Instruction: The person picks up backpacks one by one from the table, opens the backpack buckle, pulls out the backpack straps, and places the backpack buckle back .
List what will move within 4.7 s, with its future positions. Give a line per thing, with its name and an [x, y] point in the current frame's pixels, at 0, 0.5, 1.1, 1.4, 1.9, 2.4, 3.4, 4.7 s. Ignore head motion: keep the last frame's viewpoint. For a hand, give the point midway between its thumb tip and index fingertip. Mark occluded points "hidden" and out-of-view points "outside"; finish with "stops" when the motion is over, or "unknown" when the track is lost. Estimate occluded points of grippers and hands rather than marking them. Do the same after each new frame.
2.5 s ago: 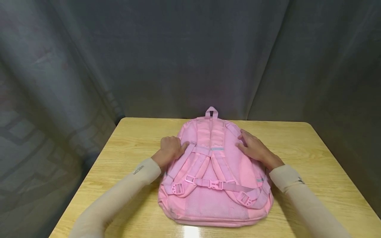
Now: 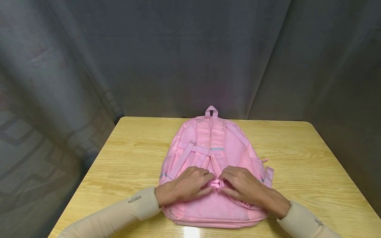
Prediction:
pink buckle socket half with strap: [214, 184] [214, 183] [215, 182] [215, 183] [213, 183] [211, 183] [212, 187] [210, 193]
left hand: [217, 186] [217, 186] [217, 185] [217, 185] [215, 185] [214, 185] [215, 189] [220, 176]
right hand: [221, 188] [222, 187] [223, 187] [222, 187] [224, 186] [226, 186] [229, 185] [229, 185]

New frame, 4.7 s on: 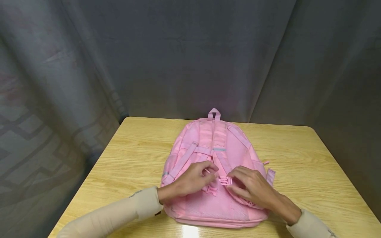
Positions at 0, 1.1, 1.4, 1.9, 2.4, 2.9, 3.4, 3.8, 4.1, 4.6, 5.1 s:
pink pronged buckle half with strap: [226, 180] [226, 180] [226, 180] [227, 179] [229, 178] [230, 175] [231, 175] stops
left hand: [221, 175] [228, 182] [228, 182] [229, 180] [230, 178] [231, 176] stops
right hand: [231, 184] [230, 185] [230, 185] [231, 184] [234, 183] [240, 184] [243, 180] [242, 181] [243, 181] [241, 181] [239, 180]

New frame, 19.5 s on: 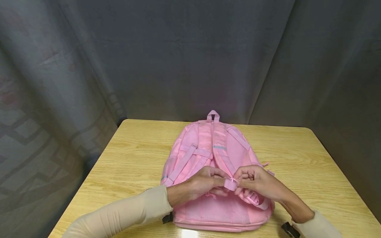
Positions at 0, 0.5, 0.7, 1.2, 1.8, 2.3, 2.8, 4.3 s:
right hand: [240, 187] [239, 187] [239, 187] [239, 187] [238, 186] [240, 187] [246, 192] [238, 189]

